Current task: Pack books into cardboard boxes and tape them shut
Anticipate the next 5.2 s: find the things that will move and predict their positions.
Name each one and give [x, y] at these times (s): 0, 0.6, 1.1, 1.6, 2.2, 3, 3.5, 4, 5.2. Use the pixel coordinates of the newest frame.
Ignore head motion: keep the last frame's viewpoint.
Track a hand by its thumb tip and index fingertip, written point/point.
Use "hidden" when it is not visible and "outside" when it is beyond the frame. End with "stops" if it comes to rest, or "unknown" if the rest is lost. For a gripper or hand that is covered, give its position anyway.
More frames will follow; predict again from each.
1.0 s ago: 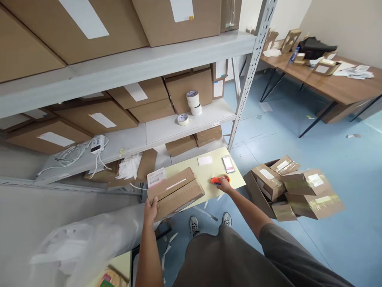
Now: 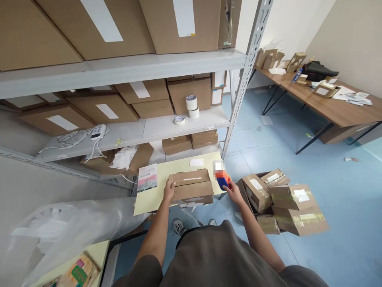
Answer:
orange and blue tape dispenser: [202, 184] [189, 183] [189, 187] [189, 187] [191, 187] [200, 184] [205, 182] [203, 180] [211, 183]

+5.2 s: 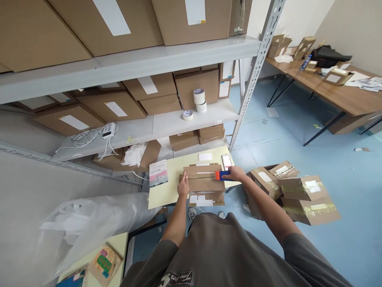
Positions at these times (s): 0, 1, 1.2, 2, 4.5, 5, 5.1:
small brown cardboard box: [204, 183] [205, 182] [205, 182] [195, 181] [188, 172] [190, 171] [191, 170]
orange and blue tape dispenser: [223, 175] [233, 178] [228, 181] hidden [226, 180] stops
left hand: [188, 175]/[185, 172] [188, 174]/[185, 171] [188, 175]/[185, 171] [177, 179]/[173, 175] unknown
right hand: [223, 176]/[230, 174] [230, 180]/[236, 176] [223, 183]/[228, 181] unknown

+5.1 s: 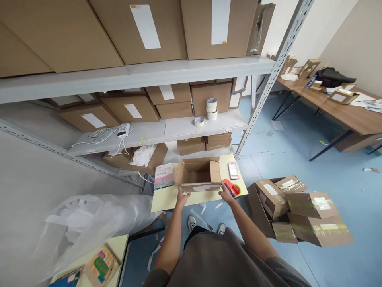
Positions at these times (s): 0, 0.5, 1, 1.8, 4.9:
white and pink book: [164, 175] [164, 175] [164, 175] [164, 175] [160, 165]
left hand: [190, 192]/[180, 182] [188, 179]/[187, 174] [190, 192]/[188, 187] [190, 191]/[189, 187] [150, 177]/[156, 169]

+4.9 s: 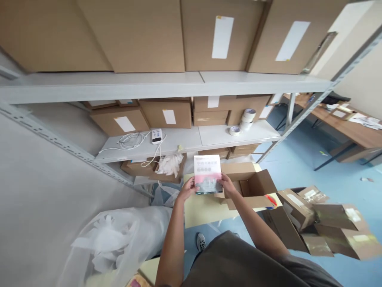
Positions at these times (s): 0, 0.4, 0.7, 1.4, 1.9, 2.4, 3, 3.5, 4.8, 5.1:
small brown cardboard box: [246, 187] [246, 187] [246, 187] [250, 185] [245, 185] [227, 183] [222, 184] stops
orange and blue tape dispenser: [271, 201] [271, 201] [271, 201] [271, 201] [271, 201] [271, 201] [271, 201] [271, 201] [265, 195] [268, 193]
white and pink book: [208, 174] [249, 174] [249, 177] [252, 187] [252, 187] [252, 187] hidden hidden hidden hidden
left hand: [200, 187]/[199, 178] [242, 179]/[238, 176] [254, 188]/[248, 186] [220, 188]/[207, 181] [244, 212]/[233, 195] [225, 204]/[216, 196] [216, 188]/[202, 176] [210, 177]/[205, 170] [214, 179]/[208, 177] [215, 179]/[209, 177]
right hand: [217, 180]/[217, 176] [257, 179]/[255, 176] [253, 171]/[252, 170] [261, 170]/[259, 160] [268, 186]/[263, 179] [247, 195]/[241, 190] [243, 188]/[243, 182] [242, 188]/[243, 185] [262, 203]/[262, 199] [267, 199]/[266, 197]

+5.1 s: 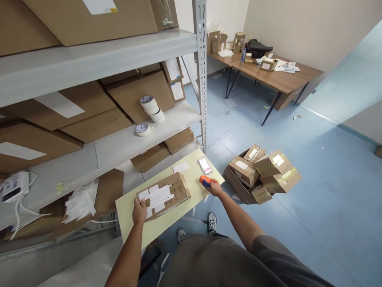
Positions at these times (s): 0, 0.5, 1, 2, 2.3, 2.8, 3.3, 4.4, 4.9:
small brown cardboard box: [163, 196] [167, 196] [166, 198] [166, 198] [166, 198] [166, 198] [165, 198] [178, 191] [166, 198]
orange and blue tape dispenser: [207, 182] [159, 196] [160, 199] [159, 197] [156, 198] [165, 194] [165, 195] [198, 173] [194, 179]
left hand: [143, 199]/[138, 198] [144, 200]/[140, 197] [142, 199]/[143, 194] [143, 196]/[151, 196] [137, 201]/[143, 202] [131, 210]/[136, 212] [145, 208]/[144, 207] [162, 198]/[158, 198] [149, 204]/[148, 204]
right hand: [207, 188]/[207, 185] [162, 202]/[163, 194] [161, 206]/[163, 200] [158, 199]/[166, 195] [155, 200]/[166, 195] [164, 196]/[173, 192] [162, 197]/[173, 191] [195, 177]/[202, 170] [191, 181]/[201, 178]

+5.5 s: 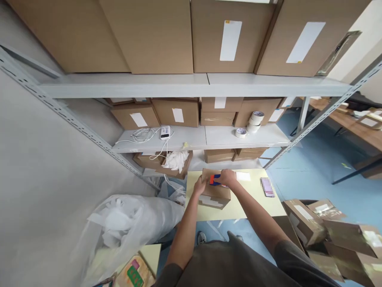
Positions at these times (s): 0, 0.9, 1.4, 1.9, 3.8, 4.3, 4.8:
small brown cardboard box: [214, 190] [236, 184] [213, 184] [219, 189] [224, 185] [233, 181] [234, 181]
orange and blue tape dispenser: [216, 179] [274, 184] [221, 178] [217, 184] [221, 178] [268, 181] [248, 182]
left hand: [206, 177]/[205, 176] [224, 176]/[221, 177] [194, 173]/[192, 174] [204, 183]/[201, 182] [210, 177]/[212, 179] [220, 174]/[219, 176] [219, 175]/[219, 178]
right hand: [216, 180]/[222, 178] [274, 183]/[282, 186] [221, 178]/[227, 180] [216, 184]/[222, 183] [221, 178]/[226, 176] [268, 179]/[273, 180] [249, 183]/[252, 180]

